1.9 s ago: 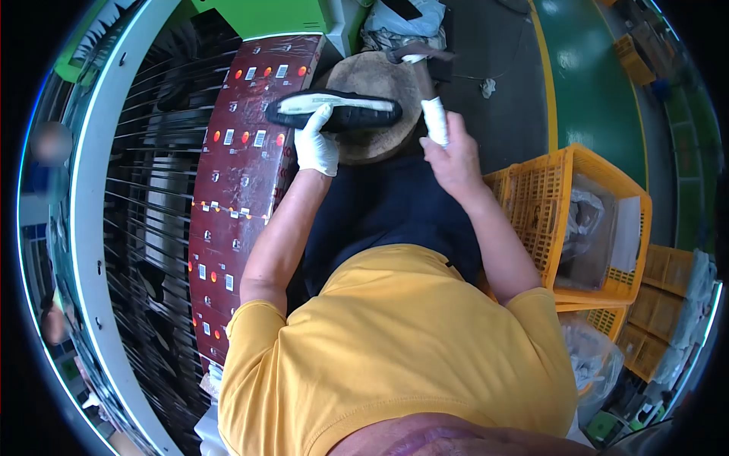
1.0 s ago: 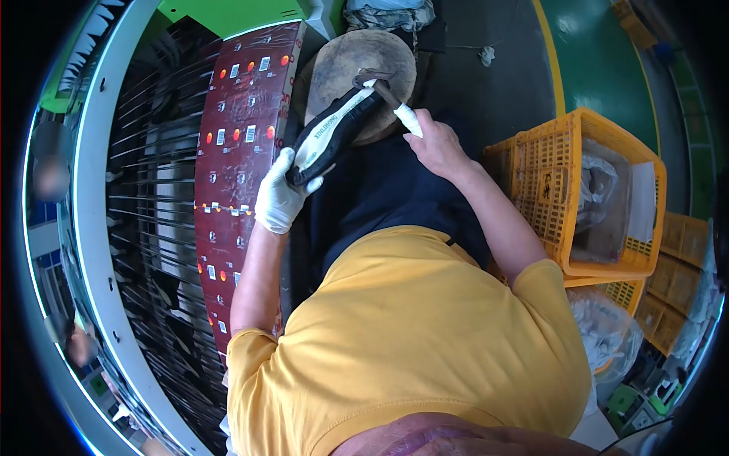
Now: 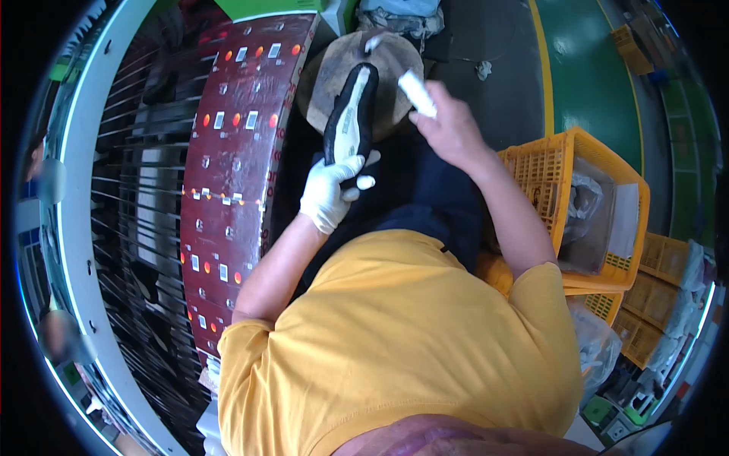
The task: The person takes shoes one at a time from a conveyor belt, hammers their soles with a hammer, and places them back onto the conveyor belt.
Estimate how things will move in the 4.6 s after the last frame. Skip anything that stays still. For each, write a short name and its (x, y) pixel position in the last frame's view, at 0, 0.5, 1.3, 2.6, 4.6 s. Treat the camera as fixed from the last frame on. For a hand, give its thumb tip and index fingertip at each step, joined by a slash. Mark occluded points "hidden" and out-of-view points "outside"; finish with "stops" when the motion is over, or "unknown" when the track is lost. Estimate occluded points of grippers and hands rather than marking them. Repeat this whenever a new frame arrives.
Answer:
hammer with white-wrapped handle: (406, 78) (390, 101) (402, 82) (416, 61) (392, 100)
black shoe with white insole board: (349, 123) (348, 125) (337, 123) (336, 116) (268, 143)
left hand: (358, 156)/(363, 143) (357, 156)/(362, 145) (341, 163)/(345, 157) (339, 150)/(344, 146) (259, 174)/(281, 162)
right hand: (411, 114)/(422, 95) (401, 130)/(408, 109) (413, 103)/(426, 86) (405, 102)/(421, 83) (392, 128)/(400, 114)

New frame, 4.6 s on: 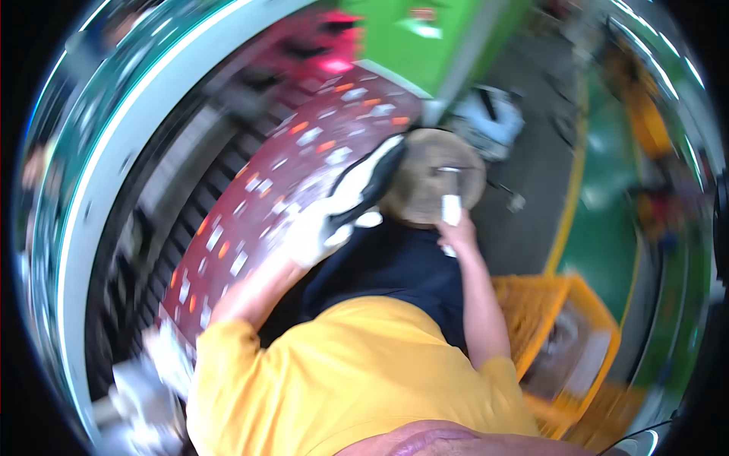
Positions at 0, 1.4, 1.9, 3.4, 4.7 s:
hammer with white-wrapped handle: (451, 199) (451, 184) (450, 184) (470, 227) (457, 216)
black shoe with white insole board: (362, 182) (178, 170) stops
black shoe with white insole board: (257, 80) (257, 80) (254, 79) (440, 156) (404, 247)
left hand: (346, 203)/(364, 204) (248, 110)/(262, 116) (268, 65)/(266, 67) (446, 155)/(441, 130) (416, 228)/(417, 234)
right hand: (441, 222)/(451, 214) (439, 203)/(450, 193) (438, 202)/(450, 194) (454, 244)/(461, 240) (460, 240)/(468, 223)

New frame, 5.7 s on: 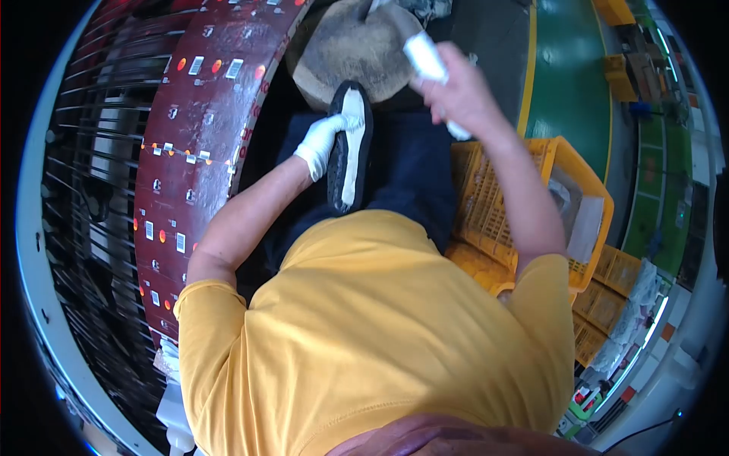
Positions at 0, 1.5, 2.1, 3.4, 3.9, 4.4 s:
hammer with white-wrapped handle: (417, 46) (406, 66) (439, 45) (411, 75) (407, 78) (399, 82)
black shoe with white insole board: (350, 146) (349, 146) (348, 147) (344, 139) (319, 64) (337, 99)
left hand: (356, 122)/(361, 130) (355, 120)/(361, 128) (354, 120)/(360, 127) (350, 109)/(351, 113) (310, 65)/(300, 52) (273, 105)/(316, 98)
right hand: (412, 84)/(421, 68) (400, 99)/(411, 87) (417, 79)/(428, 69) (407, 105)/(418, 99) (408, 98)/(422, 87) (397, 107)/(410, 92)

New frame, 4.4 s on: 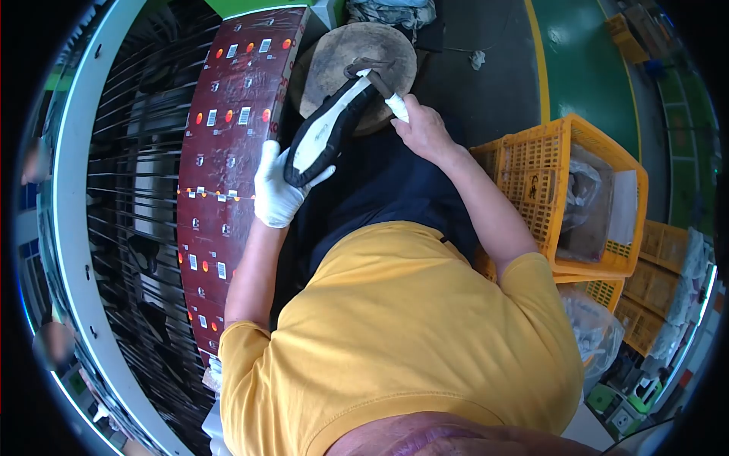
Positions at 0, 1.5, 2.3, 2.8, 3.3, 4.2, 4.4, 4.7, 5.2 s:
hammer with white-wrapped handle: (391, 98) (404, 82) (404, 81) (411, 47) (395, 84) (416, 44) (396, 48) (397, 55) (390, 94)
left hand: (274, 144)/(315, 130) (351, 171)/(350, 156) (347, 163)/(346, 149) (344, 164)/(344, 148) (339, 158)/(341, 142) (338, 158)/(339, 144) (338, 157)/(337, 144) (337, 158)/(336, 145) (325, 154)/(331, 140)
right hand: (395, 122)/(404, 105) (411, 96)/(427, 86) (411, 96)/(425, 87) (394, 79)/(409, 70) (394, 109)/(405, 97) (395, 77)/(407, 72) (394, 80)/(407, 75) (396, 85)/(403, 75) (391, 113)/(400, 102)

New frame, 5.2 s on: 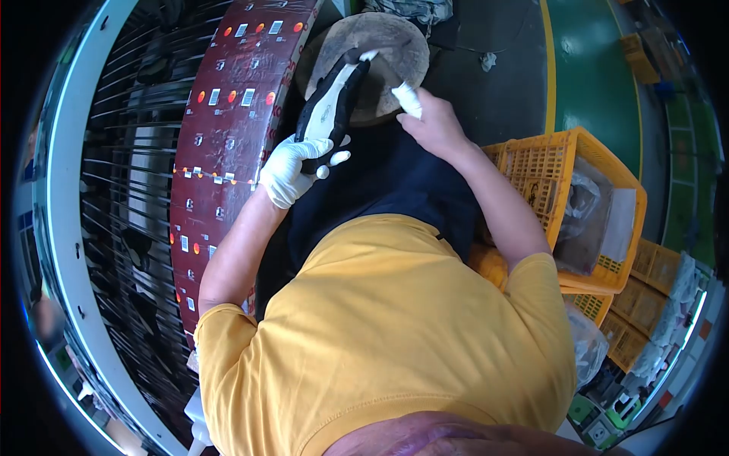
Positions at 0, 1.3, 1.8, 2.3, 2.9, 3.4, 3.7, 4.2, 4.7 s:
hammer with white-wrapped handle: (401, 88) (421, 99) (422, 95) (387, 78) (356, 67) stops
black shoe with white insole board: (330, 108) (327, 111) (324, 111) (281, 122) (120, 192) (125, 207) stops
black shoe with white insole board: (155, 67) (155, 67) (155, 67) (155, 67) (155, 67) (155, 67) (155, 67) (155, 67) (132, 72)
left hand: (329, 143)/(336, 129) (327, 146)/(335, 131) (330, 147)/(335, 132) (289, 141)/(306, 128) (126, 180)/(132, 175) (138, 186)/(146, 181) (174, 126)/(186, 117) (156, 70)/(171, 66) (162, 72)/(166, 69)
right hand: (400, 107)/(410, 96) (394, 123)/(403, 111) (398, 129)/(407, 118) (393, 107)/(396, 87) (380, 84)/(377, 65) (379, 84)/(379, 67) stops

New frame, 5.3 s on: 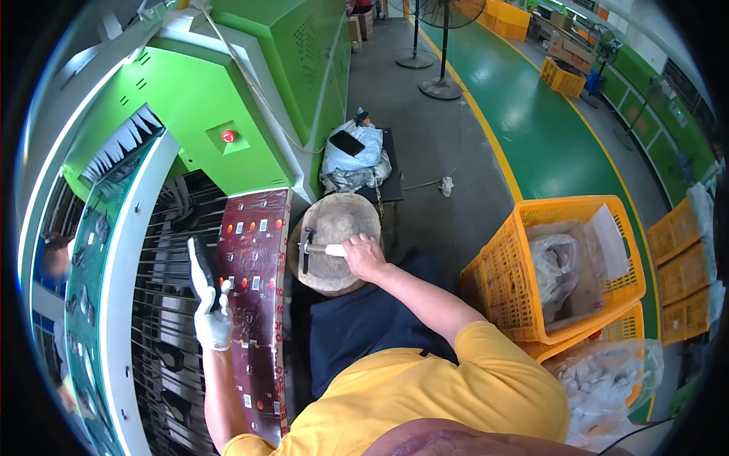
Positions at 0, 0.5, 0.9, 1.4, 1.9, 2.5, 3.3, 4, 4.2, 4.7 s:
hammer with white-wrapped handle: (328, 249) (366, 271) (377, 269) (382, 265) (369, 228) (309, 196) (299, 219) (376, 256) (362, 214) (346, 222)
black shoe with white insole board: (204, 277) (270, 268) (294, 258) (297, 252) (287, 246) (282, 245) (290, 241) (330, 298) (342, 314) (345, 312)
left hand: (208, 291)/(214, 284) (246, 298)/(254, 291) (267, 245)/(268, 231) (289, 245)/(282, 221) (291, 235)/(277, 215) (288, 236)/(279, 217) (299, 229)/(289, 213) (330, 282)/(332, 278) (342, 296)/(346, 296) (342, 296)/(354, 294)
right hand: (348, 257)/(347, 248) (382, 286)/(384, 274) (382, 290)/(385, 284) (383, 286)/(388, 282) (371, 252)/(377, 243) (312, 230)/(322, 216) (308, 232)/(311, 210) (379, 275)/(383, 266) (362, 236)/(368, 227) (348, 246)/(351, 232)

